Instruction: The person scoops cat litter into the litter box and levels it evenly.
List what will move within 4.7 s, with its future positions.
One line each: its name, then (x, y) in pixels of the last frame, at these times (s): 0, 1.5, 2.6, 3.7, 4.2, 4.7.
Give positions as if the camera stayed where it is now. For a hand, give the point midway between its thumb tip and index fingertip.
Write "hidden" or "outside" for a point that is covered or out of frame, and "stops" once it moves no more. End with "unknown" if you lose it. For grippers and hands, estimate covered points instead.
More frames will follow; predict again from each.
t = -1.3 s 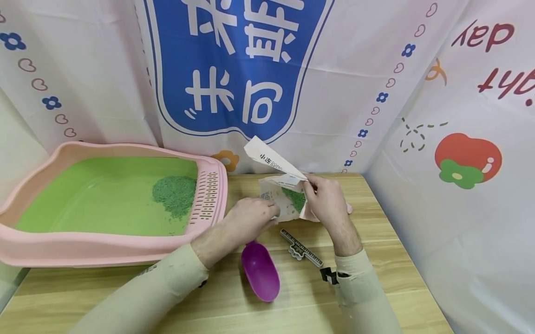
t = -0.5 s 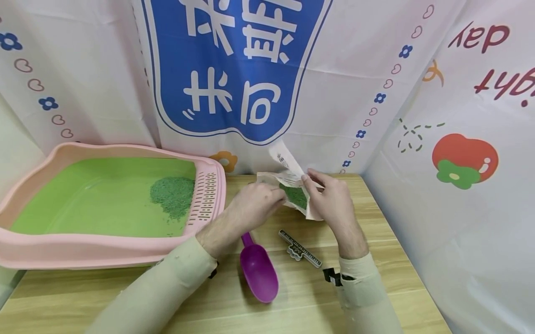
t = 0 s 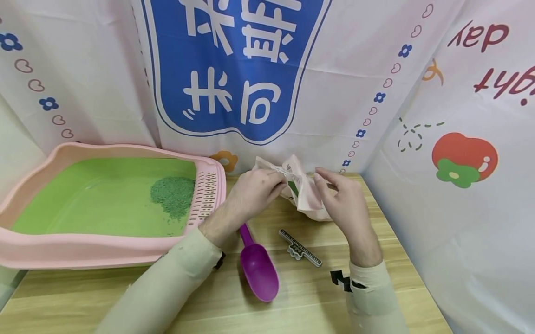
cat litter bag: (301, 190) (309, 185) (307, 191) (298, 187) (299, 188) (292, 176)
left hand: (279, 185) (266, 160) (270, 162) (258, 165) (254, 159) (245, 152)
right hand: (306, 174) (317, 177) (324, 177) (335, 156) (333, 164) (333, 152)

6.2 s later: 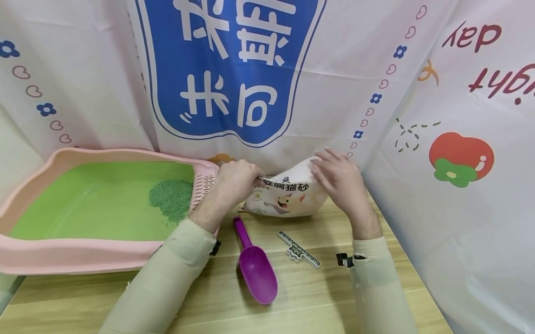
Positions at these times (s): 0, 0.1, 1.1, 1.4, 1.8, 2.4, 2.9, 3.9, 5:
left hand: (257, 183) (257, 181) (240, 174) (239, 176) (269, 187) (284, 225) (287, 253) (283, 262) (290, 253)
right hand: (305, 166) (298, 173) (315, 173) stops

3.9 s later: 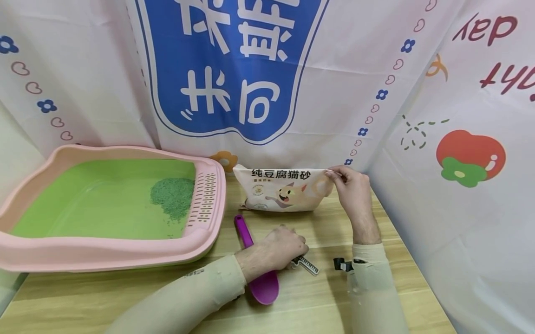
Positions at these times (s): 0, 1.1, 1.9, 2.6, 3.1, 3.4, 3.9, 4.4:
metal sealing clip: (301, 259) (303, 253) (306, 232) (300, 203) (286, 175) (280, 170) (279, 169) (283, 175)
left hand: (285, 262) (292, 252) (298, 232) (297, 199) (281, 176) (270, 167) (270, 167) (276, 173)

